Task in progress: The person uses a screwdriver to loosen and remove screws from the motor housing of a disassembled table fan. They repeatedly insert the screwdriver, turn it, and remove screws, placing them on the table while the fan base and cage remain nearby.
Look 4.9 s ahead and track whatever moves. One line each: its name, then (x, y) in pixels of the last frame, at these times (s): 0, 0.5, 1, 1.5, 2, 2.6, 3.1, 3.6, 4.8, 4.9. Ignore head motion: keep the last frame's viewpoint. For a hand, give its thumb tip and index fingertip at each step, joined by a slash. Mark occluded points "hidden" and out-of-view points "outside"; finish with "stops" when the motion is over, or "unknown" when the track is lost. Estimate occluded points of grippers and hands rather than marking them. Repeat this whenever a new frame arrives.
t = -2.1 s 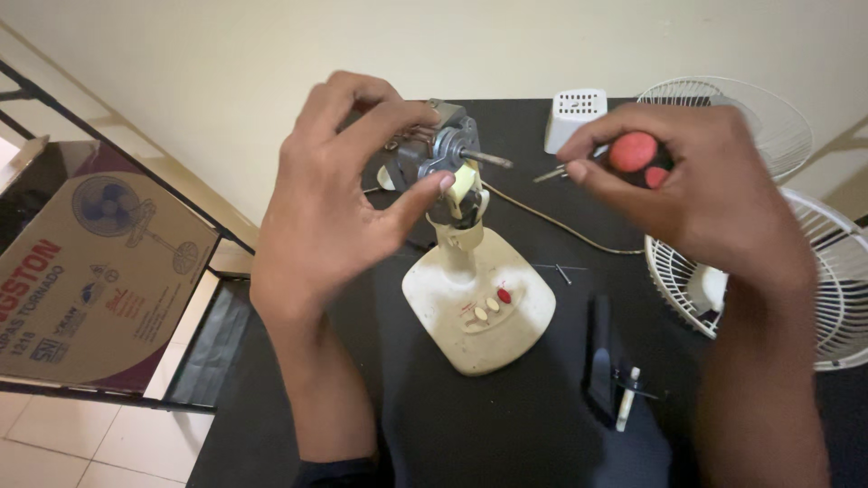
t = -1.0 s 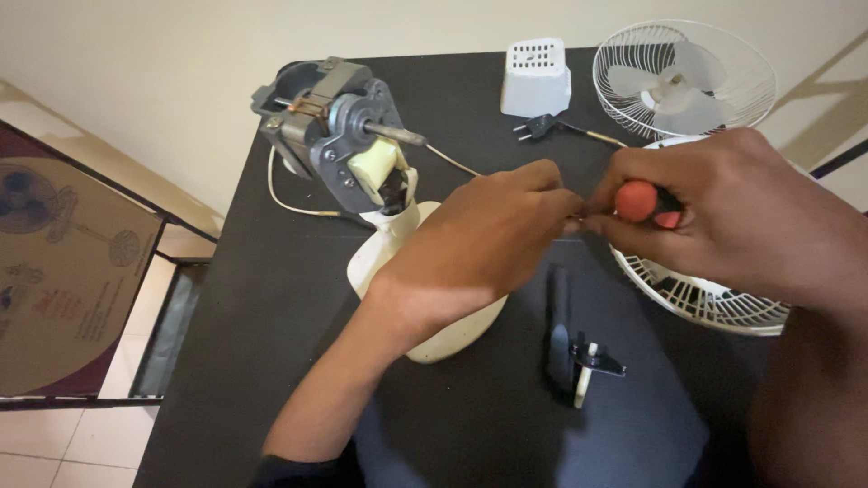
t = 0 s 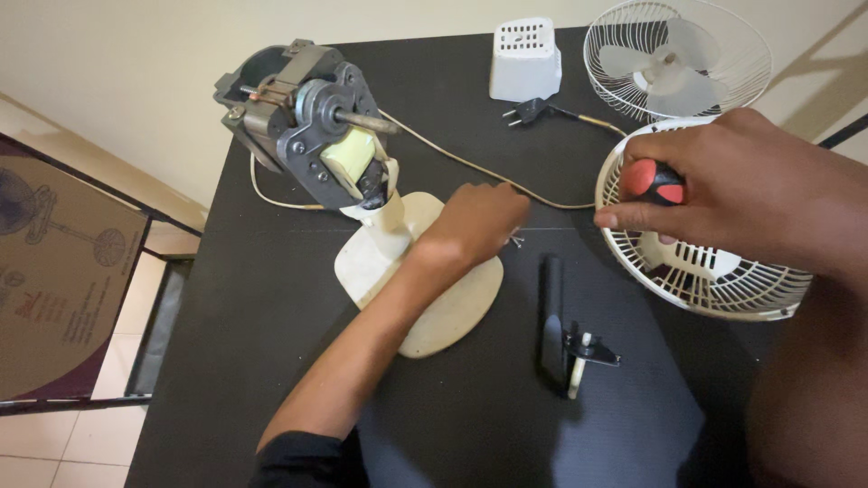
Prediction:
red and black screwdriver: (648, 183) (649, 184) (629, 191) (633, 187) (728, 161) (724, 174) (633, 247) (580, 215) (595, 193) (594, 195)
long silver screw: (533, 229) (506, 244) (515, 245) stops
left hand: (508, 219)/(506, 224) (505, 217)/(508, 220) (515, 224)/(512, 230) (518, 222)/(507, 231) (519, 231)/(530, 204) (587, 258)/(591, 255) (477, 268)/(501, 252) (308, 188)/(325, 170) (358, 216)/(322, 58) (361, 217)/(325, 61)
right hand: (603, 228)/(646, 201) (603, 232)/(656, 207) (587, 238)/(635, 213) (589, 236)/(637, 211) (631, 214)/(621, 171) outside/(782, 97) (640, 280)/(601, 233) (589, 254)/(552, 200) (595, 231)/(584, 176) (602, 229)/(604, 174)

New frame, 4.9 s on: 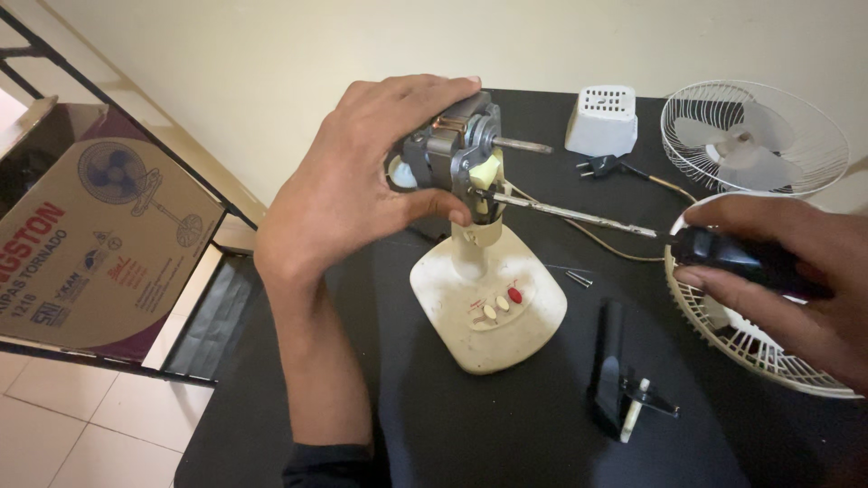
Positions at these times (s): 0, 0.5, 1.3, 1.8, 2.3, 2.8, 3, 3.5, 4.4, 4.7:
red and black screwdriver: (685, 243) (701, 217) (690, 237) (671, 252) (685, 223) (682, 228) (683, 235) (681, 244) (682, 255) (681, 258)
right hand: (690, 276)/(697, 223) (714, 250)/(719, 196) (681, 268)/(696, 234) (668, 323)/(673, 233) (712, 270)/(724, 217) (712, 289)/(719, 258) (704, 310)/(701, 251) (672, 289)/(704, 242) (672, 298)/(691, 248) (673, 294)/(673, 222)

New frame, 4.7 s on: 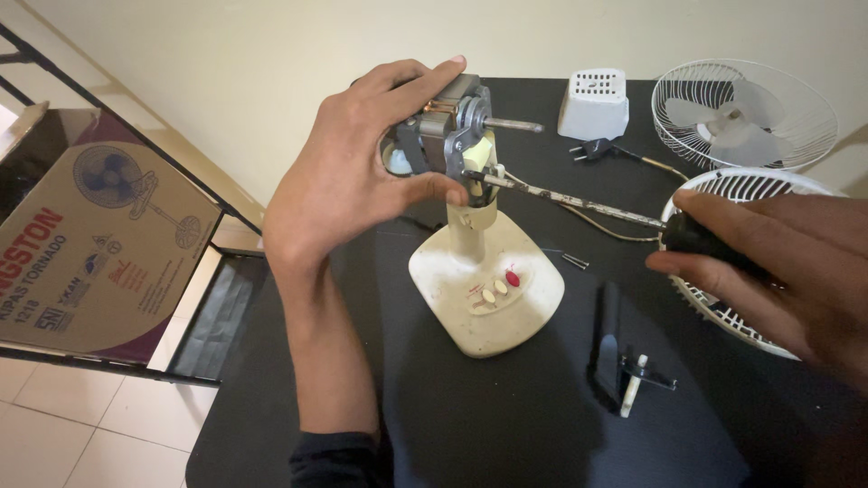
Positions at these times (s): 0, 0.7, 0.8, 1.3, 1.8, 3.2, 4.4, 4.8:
red and black screwdriver: (674, 230) (664, 232) (662, 234) (661, 225) (674, 214) (669, 217) (683, 187) (685, 195)
right hand: (667, 265)/(664, 195) (647, 278)/(655, 222) (641, 277)/(655, 222) (635, 282)/(653, 199) (672, 252)/(687, 189) (670, 261)/(685, 187) (731, 212)/(763, 202) (738, 228)/(748, 196)

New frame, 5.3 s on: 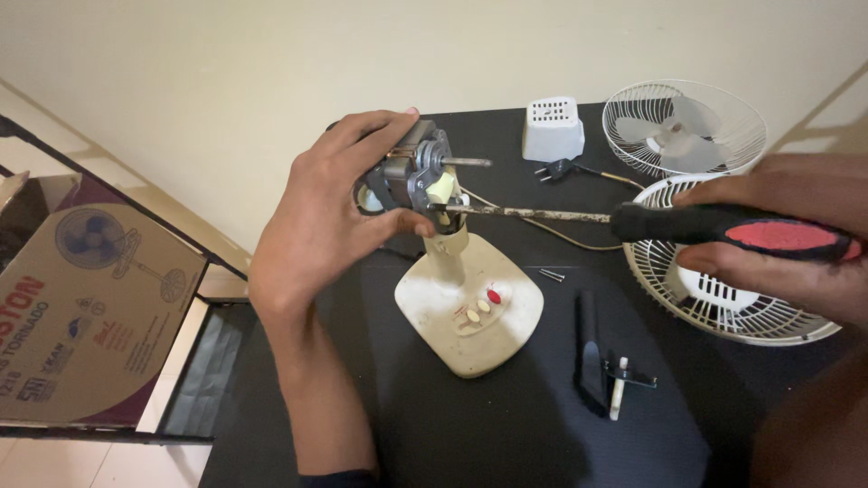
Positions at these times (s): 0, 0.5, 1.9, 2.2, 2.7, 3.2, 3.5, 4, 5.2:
red and black screwdriver: (643, 222) (643, 204) (640, 208) (638, 206) (634, 198) (640, 200) (639, 201) (642, 198) (648, 195)
right hand: (683, 265)/(685, 209) (696, 242)/(692, 174) (707, 244)/(699, 177) (727, 182)/(705, 186) (712, 229)/(688, 155) (700, 223)/(702, 167) (748, 182)/(702, 167) (746, 247)/(737, 180) (724, 223)/(717, 164)

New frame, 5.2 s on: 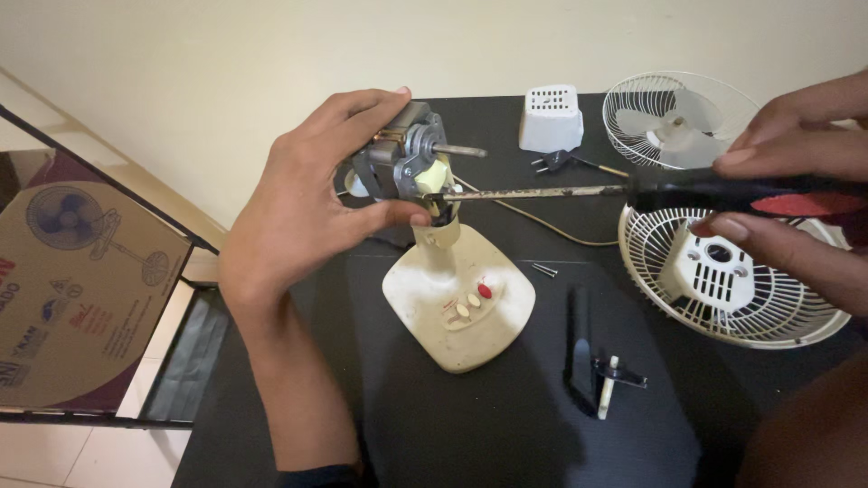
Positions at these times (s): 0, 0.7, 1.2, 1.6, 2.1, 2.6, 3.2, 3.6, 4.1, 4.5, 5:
red and black screwdriver: (651, 190) (654, 202) (654, 203) (650, 208) (657, 207) (664, 190) (660, 204) (652, 203) stops
right hand: (728, 221)/(725, 159) (719, 226)/(717, 155) (722, 219)/(713, 173) (754, 201)/(704, 163) (733, 229)/(747, 96) (748, 198)/(799, 34) (756, 236)/(750, 162) (747, 205)/(714, 162) (765, 188)/(710, 159) (700, 214)/(679, 141) (720, 212)/(719, 163)

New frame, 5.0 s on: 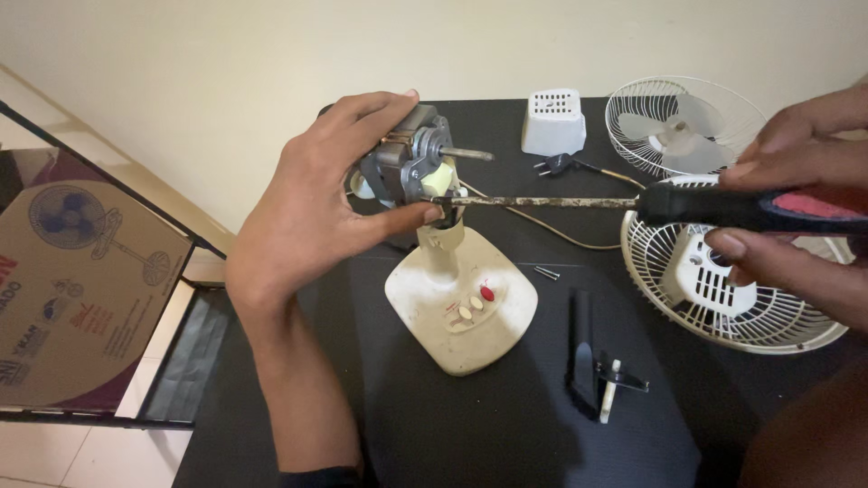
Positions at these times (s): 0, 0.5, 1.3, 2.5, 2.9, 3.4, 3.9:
red and black screwdriver: (659, 205) (655, 207) (640, 217) (652, 218) (662, 208) (658, 200) (650, 207)
left hand: (437, 225)/(413, 104) (434, 222)/(415, 101) (429, 206)/(421, 93) (438, 222)/(413, 94) (442, 223)/(415, 95) (440, 222)/(413, 94) (438, 217)/(414, 95)
right hand: (725, 217)/(724, 168) (709, 239)/(698, 191) (716, 255)/(683, 191) (752, 238)/(713, 178) (707, 237)/(710, 186) (717, 221)/(721, 145) (737, 198)/(703, 169)

